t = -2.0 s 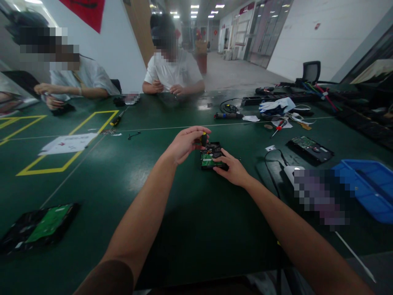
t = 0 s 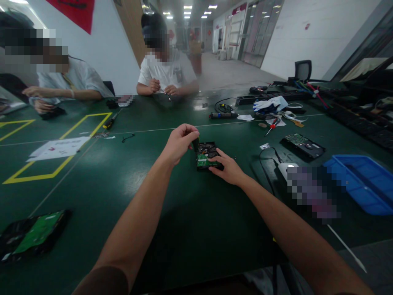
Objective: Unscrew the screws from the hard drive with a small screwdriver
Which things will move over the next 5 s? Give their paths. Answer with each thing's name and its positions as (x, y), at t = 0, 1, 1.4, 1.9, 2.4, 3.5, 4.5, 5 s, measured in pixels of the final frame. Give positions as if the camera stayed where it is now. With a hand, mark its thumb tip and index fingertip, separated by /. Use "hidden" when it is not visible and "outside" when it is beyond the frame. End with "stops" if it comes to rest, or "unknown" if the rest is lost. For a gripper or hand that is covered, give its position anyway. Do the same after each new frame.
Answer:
left hand: (199, 133)/(197, 133) (196, 133)/(198, 133) (198, 132)/(198, 135) (201, 132)/(201, 137) stops

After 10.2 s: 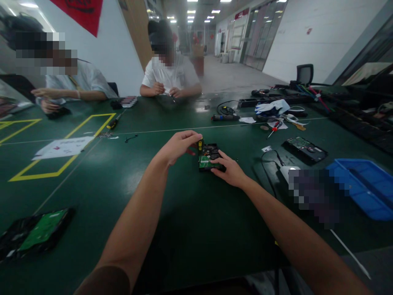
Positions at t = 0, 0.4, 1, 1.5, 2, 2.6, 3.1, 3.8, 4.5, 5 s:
right hand: (214, 170)/(211, 162) (214, 170)/(211, 163) (214, 171)/(211, 162) (213, 172)/(211, 162) (245, 160)/(262, 145) (246, 156)/(248, 154) (224, 162)/(223, 162) (218, 169)/(215, 162) stops

